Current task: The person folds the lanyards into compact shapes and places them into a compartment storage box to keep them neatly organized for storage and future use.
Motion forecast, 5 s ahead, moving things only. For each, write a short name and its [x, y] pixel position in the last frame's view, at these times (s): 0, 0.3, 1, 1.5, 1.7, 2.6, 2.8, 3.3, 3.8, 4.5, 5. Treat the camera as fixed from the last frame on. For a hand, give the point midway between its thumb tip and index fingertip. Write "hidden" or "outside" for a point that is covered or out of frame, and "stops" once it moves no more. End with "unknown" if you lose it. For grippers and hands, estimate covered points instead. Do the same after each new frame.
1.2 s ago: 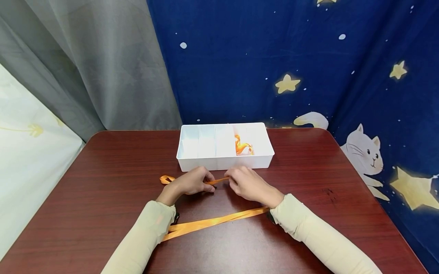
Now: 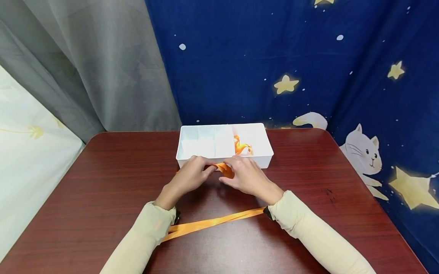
orange lanyard with white clip: [224, 168] [223, 165] [228, 152] [231, 149] [230, 149] [231, 148] [231, 149] [230, 152] [229, 155] [232, 158] [231, 158]
left hand: [214, 169] [214, 168] [219, 163] [222, 159] [223, 158] [224, 152] [225, 152] [229, 160] [230, 166] [235, 169] [230, 166]
right hand: [217, 173] [221, 170] [228, 150] [229, 137] [231, 134] [230, 125] [229, 127] [223, 132] [222, 134] [223, 137] [228, 142]

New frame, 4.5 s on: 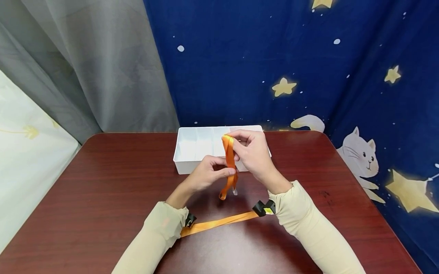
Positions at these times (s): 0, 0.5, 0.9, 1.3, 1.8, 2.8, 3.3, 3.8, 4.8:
orange lanyard with white clip: [230, 160] [229, 160] [222, 164] [221, 169] [217, 168] [217, 163] [216, 165] stops
left hand: [233, 171] [228, 168] [220, 160] [216, 154] [216, 152] [216, 150] [214, 149] [211, 149] [205, 150]
right hand: [221, 138] [226, 143] [227, 159] [222, 185] [211, 174] [207, 171] [212, 176] [209, 181] [213, 176]

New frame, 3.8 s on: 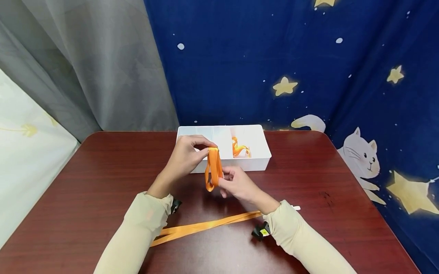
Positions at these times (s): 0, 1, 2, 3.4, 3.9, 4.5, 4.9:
orange lanyard with white clip: [214, 167] [215, 167] [212, 165] [213, 168] [214, 172] [220, 168] [227, 161]
left hand: [210, 148] [205, 149] [211, 148] [210, 151] [210, 152] [215, 153] [218, 157]
right hand: [208, 181] [212, 176] [205, 175] [209, 184] [208, 186] [214, 177] [220, 162]

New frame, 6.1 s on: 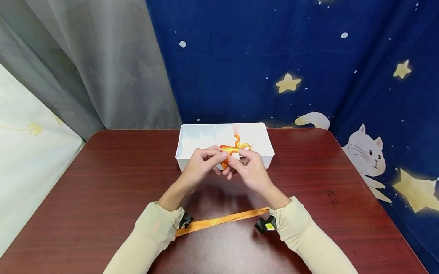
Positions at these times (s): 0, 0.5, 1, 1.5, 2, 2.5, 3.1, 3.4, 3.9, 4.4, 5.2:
orange lanyard with white clip: [230, 155] [225, 156] [223, 155] [222, 154] [218, 148] [211, 139] [217, 137] [220, 137] [224, 138] [224, 141] [229, 145]
left hand: [224, 157] [226, 163] [225, 163] [224, 162] [221, 153] [214, 143] [219, 142] [221, 143] [223, 144] [222, 149] [224, 147]
right hand: [221, 158] [217, 165] [217, 162] [220, 164] [223, 152] [238, 143] [248, 141] [248, 143] [244, 149] stops

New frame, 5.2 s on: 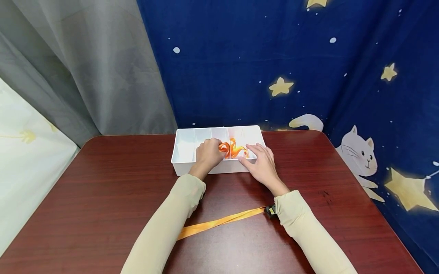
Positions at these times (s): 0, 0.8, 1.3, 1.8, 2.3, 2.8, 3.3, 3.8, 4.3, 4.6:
left hand: [220, 150] [218, 146] [219, 156] [219, 172] [216, 177] [218, 189] [215, 205] [212, 215] [213, 219] [214, 218]
right hand: [239, 153] [239, 152] [240, 152] [232, 165] [227, 187] [228, 201] [230, 217] stops

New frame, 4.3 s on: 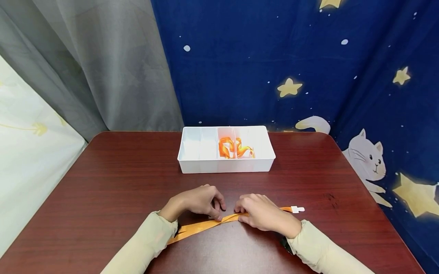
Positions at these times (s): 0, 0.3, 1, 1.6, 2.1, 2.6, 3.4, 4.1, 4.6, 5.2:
orange lanyard with white clip: [227, 219] [227, 218] [230, 208] [233, 198] [236, 183] [238, 174] [237, 163] [234, 160] [230, 160] [225, 162]
left hand: [218, 218] [219, 217] [221, 212] [228, 207] [228, 189] [232, 179] [234, 164] [235, 152] [233, 144] [233, 138]
right hand: [234, 218] [234, 218] [234, 208] [233, 196] [235, 185] [236, 178] [234, 172] [234, 170] [225, 169] [218, 177]

